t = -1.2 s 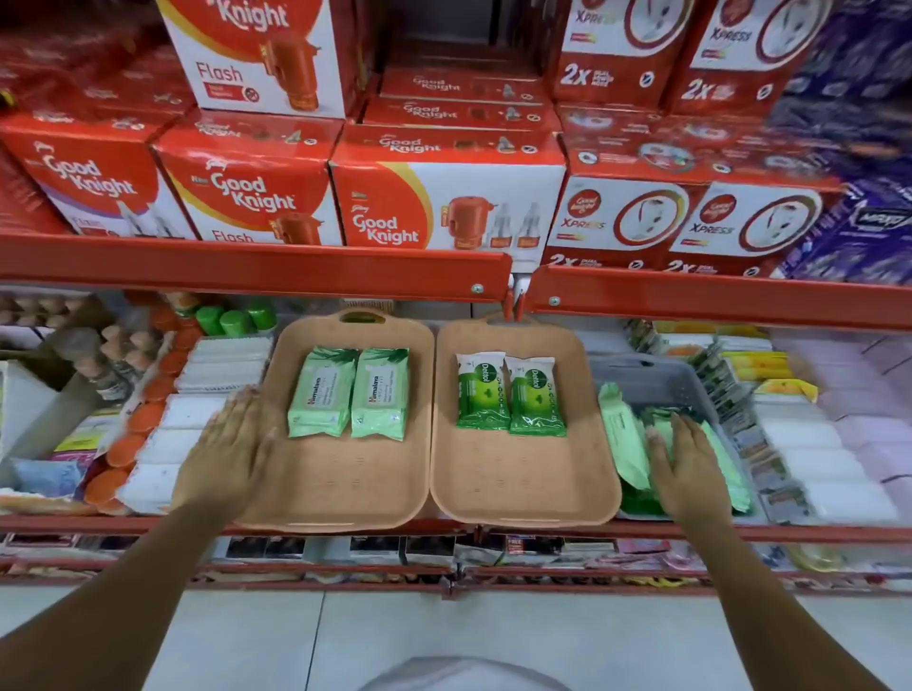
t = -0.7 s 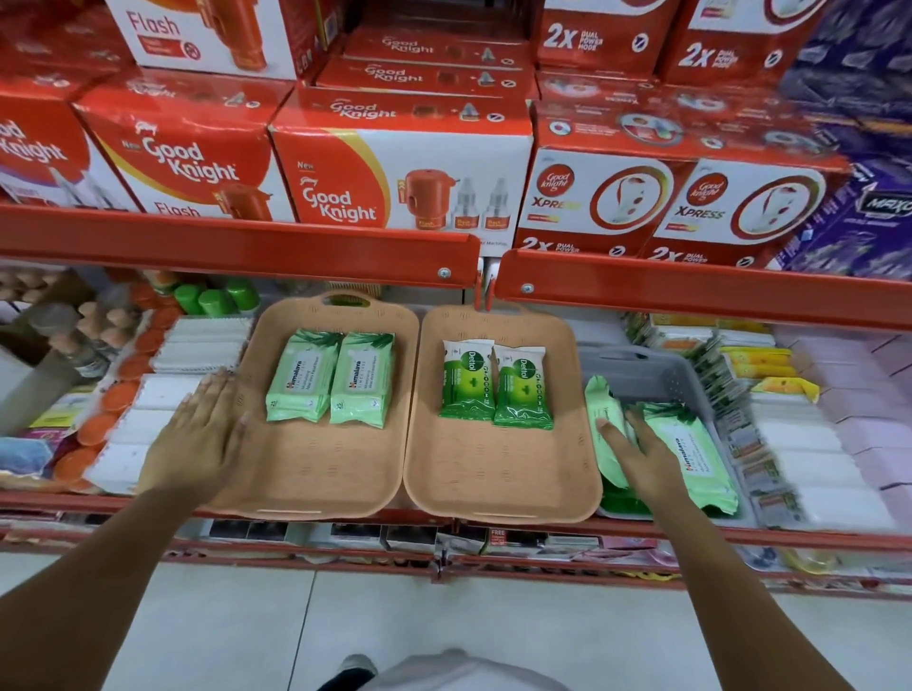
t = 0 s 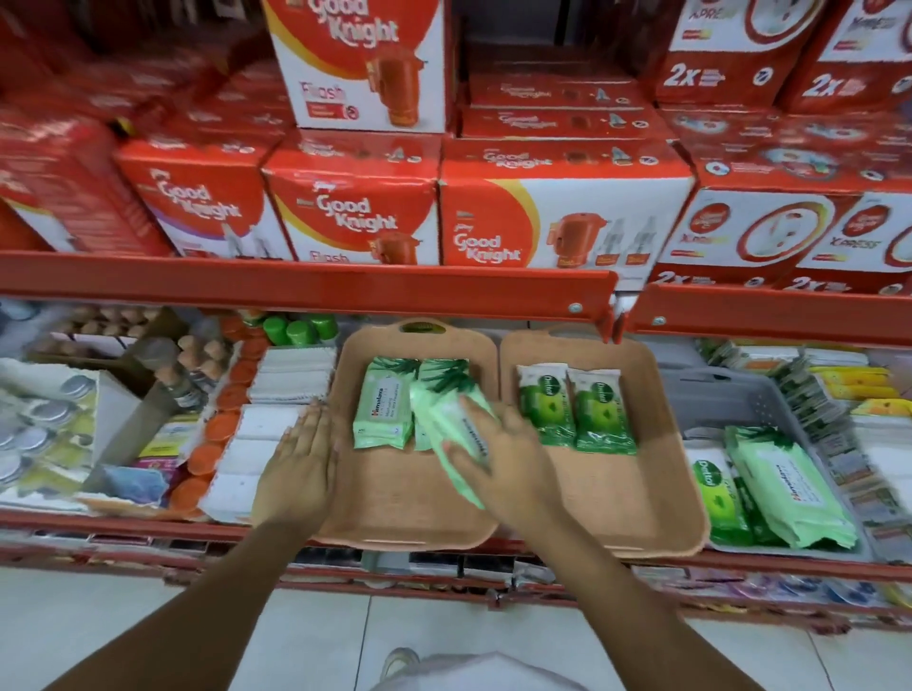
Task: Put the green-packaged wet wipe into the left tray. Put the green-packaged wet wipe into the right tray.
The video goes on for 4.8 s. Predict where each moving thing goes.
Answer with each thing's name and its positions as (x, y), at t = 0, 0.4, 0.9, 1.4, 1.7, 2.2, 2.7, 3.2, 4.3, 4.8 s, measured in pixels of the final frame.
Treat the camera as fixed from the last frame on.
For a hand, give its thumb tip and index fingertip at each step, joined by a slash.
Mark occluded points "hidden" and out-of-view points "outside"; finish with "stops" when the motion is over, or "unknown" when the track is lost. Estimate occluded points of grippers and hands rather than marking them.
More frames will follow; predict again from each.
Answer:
light green Himalaya wipes pack: (455, 435) (364, 450) (373, 466) stops
light green Himalaya wipes pack: (788, 486) (788, 486) (788, 486) (753, 469) (748, 472) (546, 403) (425, 422) stops
green and white Dettol wipes pack: (715, 493) (715, 493) (715, 493) (715, 493) (715, 493) (715, 493) (715, 493) (715, 493) (704, 419) (531, 463)
left hand: (332, 446)/(320, 414) (314, 447)/(311, 409) (302, 444)/(297, 412) (311, 441)/(302, 410) (318, 443)/(305, 410) (327, 447)/(317, 419) (317, 444)/(309, 414) (308, 440)/(302, 409) (319, 447)/(310, 413) (320, 444)/(311, 411)
right hand: (443, 438)/(461, 389) (356, 483)/(364, 428) (471, 433)/(482, 397) (713, 459)/(753, 435) (713, 471)/(751, 438) (536, 423)/(555, 381) (408, 446)/(406, 399) (480, 418)/(486, 386) (695, 431)/(710, 396) (524, 459)/(535, 428)

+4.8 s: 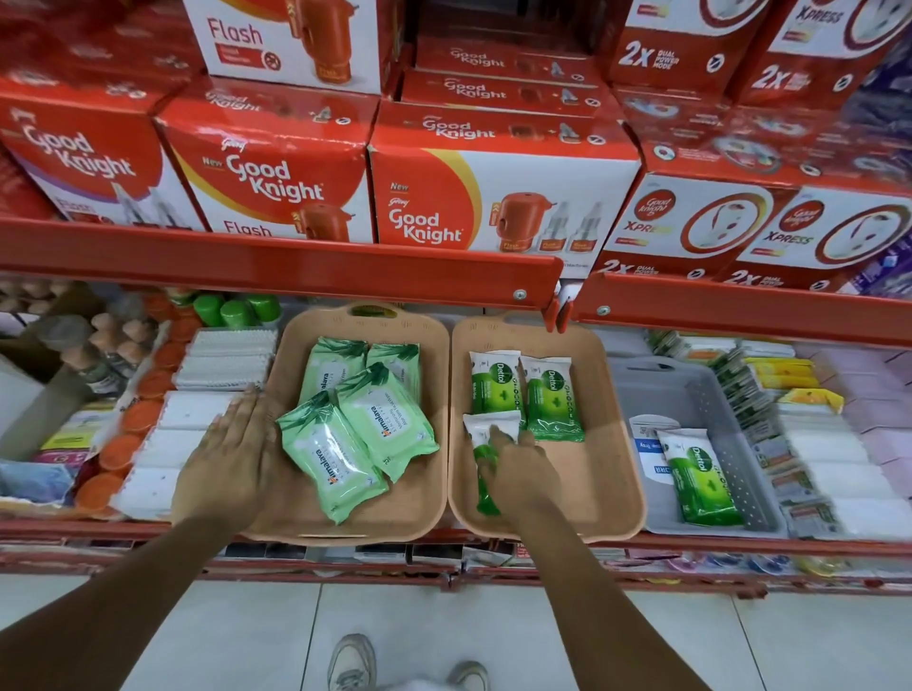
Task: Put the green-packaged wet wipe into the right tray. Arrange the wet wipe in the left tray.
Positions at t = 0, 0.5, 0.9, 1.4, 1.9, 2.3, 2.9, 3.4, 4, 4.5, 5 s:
light green Himalaya wipes pack: (331, 457) (331, 457) (331, 457) (331, 457) (351, 464) (344, 463) (317, 468) (317, 464) (325, 464) (325, 467) (325, 473)
light green Himalaya wipes pack: (386, 420) (386, 420) (386, 420) (386, 420) (386, 421) (389, 418) (381, 468) (391, 465) (397, 473) stops
green and white Dettol wipes pack: (700, 477) (699, 478) (684, 460) (563, 438) (551, 463) stops
left hand: (269, 436)/(259, 401) (263, 437)/(255, 403) (267, 435)/(258, 402) (270, 437)/(260, 405) (337, 434)/(303, 398) (340, 430)/(307, 400) (336, 430)/(335, 393) (329, 442)/(318, 401) (319, 420)/(323, 408) (346, 461)/(328, 415) (342, 464)/(324, 422)
right hand: (485, 452)/(497, 420) (662, 443)/(669, 428) (670, 472)/(687, 444) (550, 449)/(563, 418) (397, 439)/(405, 394) (362, 440)/(377, 394) (351, 430)/(362, 389) (341, 452)/(370, 402) (346, 460)/(368, 428) stops

